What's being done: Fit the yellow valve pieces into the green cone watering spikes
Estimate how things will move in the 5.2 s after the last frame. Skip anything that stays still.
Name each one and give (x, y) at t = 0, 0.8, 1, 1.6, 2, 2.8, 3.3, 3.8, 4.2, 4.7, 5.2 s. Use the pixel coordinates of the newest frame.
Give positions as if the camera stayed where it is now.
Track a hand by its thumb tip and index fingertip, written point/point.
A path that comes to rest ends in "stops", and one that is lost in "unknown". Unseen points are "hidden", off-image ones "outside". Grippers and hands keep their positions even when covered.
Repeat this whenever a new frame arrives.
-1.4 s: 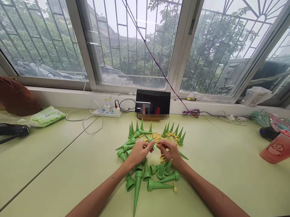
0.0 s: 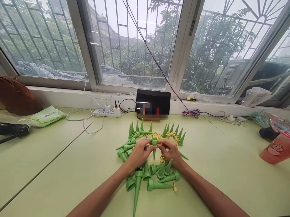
green cone watering spike: (155, 148) (156, 144) (155, 144) (154, 143) (154, 145) (156, 142) (157, 141) (157, 143) (154, 141) (154, 143) (154, 146)
left hand: (156, 145)/(151, 149) (156, 145)/(157, 142) (156, 145)/(157, 141) (152, 137)/(152, 151) (154, 139)/(153, 152) (156, 145)/(156, 144) (156, 146)/(157, 141) (153, 145)/(159, 141) (153, 144)/(153, 140) (152, 137)/(151, 150) (156, 141)/(152, 153)

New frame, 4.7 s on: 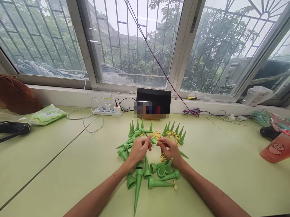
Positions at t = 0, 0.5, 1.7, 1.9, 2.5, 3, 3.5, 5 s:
left hand: (153, 136)/(152, 149) (156, 140)/(152, 152) (157, 144)/(152, 147) (157, 145)/(154, 145) (153, 136)/(153, 147) (155, 136)/(156, 153) (157, 142)/(152, 151) (154, 144)/(159, 139)

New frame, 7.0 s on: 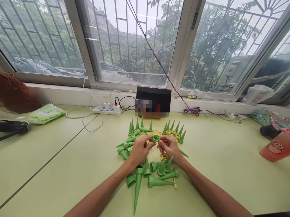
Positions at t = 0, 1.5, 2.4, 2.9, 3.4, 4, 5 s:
green cone watering spike: (156, 139) (156, 138) (154, 141) (155, 142) (157, 144) (156, 144) (155, 147)
left hand: (155, 143)/(156, 138) (158, 144)/(156, 144) (153, 136)/(152, 149) (155, 137)/(154, 149) (158, 142)/(155, 143) (157, 143)/(155, 139) (159, 144)/(157, 140)

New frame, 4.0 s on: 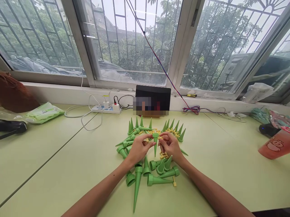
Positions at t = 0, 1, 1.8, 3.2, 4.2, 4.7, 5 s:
green cone watering spike: (155, 143) (157, 145) (156, 137) (164, 134) (160, 136) stops
small yellow valve piece: (159, 138) (156, 142) (156, 140) (168, 136) (165, 136) hidden hidden
left hand: (157, 142)/(154, 138) (158, 142)/(157, 139) (157, 143)/(155, 138) (151, 142)/(153, 139) (152, 142)/(155, 141) (149, 139)/(152, 137) (149, 138)/(151, 136)
right hand: (160, 139)/(160, 137) (158, 141)/(157, 142) (158, 141)/(157, 140) (166, 132)/(165, 132) (167, 132)/(167, 132) (159, 142)/(158, 132) (163, 139)/(160, 133)

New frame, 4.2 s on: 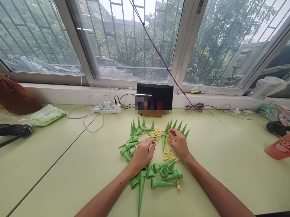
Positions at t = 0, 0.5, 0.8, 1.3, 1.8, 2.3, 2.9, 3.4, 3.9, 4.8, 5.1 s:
green cone watering spike: (164, 140) (164, 140) (163, 142) (162, 145) (162, 145) (162, 145) (162, 145) (162, 145) (162, 145) (151, 138) (147, 137)
green cone watering spike: (152, 136) (152, 136) (152, 136) (152, 136) (151, 136) (154, 133) (166, 139) (166, 143) (167, 146) (161, 153) (161, 153)
left hand: (155, 144)/(158, 142) (151, 141)/(154, 138) (151, 140)/(154, 138) (148, 136)/(148, 141) (146, 135)/(148, 133) (147, 136)/(150, 135) (149, 137)/(151, 136) (149, 138)/(152, 138) (150, 139)/(153, 139) (153, 141)/(153, 133) (149, 138)/(149, 129)
right hand: (170, 133)/(169, 132) (162, 142)/(161, 133) (166, 139)/(163, 133) (165, 139)/(161, 137) (152, 139)/(153, 135) (159, 135)/(158, 133) (175, 132)/(171, 132) (168, 131)/(169, 136) (168, 133)/(169, 136) (154, 133)/(155, 134) (155, 133)/(153, 133)

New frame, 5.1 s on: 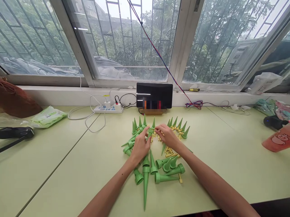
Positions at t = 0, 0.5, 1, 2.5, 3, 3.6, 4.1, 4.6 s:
green cone watering spike: (150, 134) (148, 135) (151, 138) (152, 144) (154, 148) (153, 146) stops
small yellow valve piece: hidden (152, 139) (158, 137) (156, 136) (156, 137) (160, 133) (162, 133) (161, 135)
left hand: (150, 136)/(150, 127) (148, 136)/(148, 132) (153, 138)/(152, 133) (158, 142)/(157, 141) (155, 139)/(157, 142) (152, 140)/(152, 139) (151, 136)/(152, 135) (151, 135)/(152, 135)
right hand: (156, 131)/(154, 131) (153, 141)/(152, 139) (159, 138)/(161, 141) (160, 137)/(154, 136) (158, 139)/(156, 139) (162, 134)/(159, 134) (163, 134)/(161, 136) (162, 135)/(161, 138)

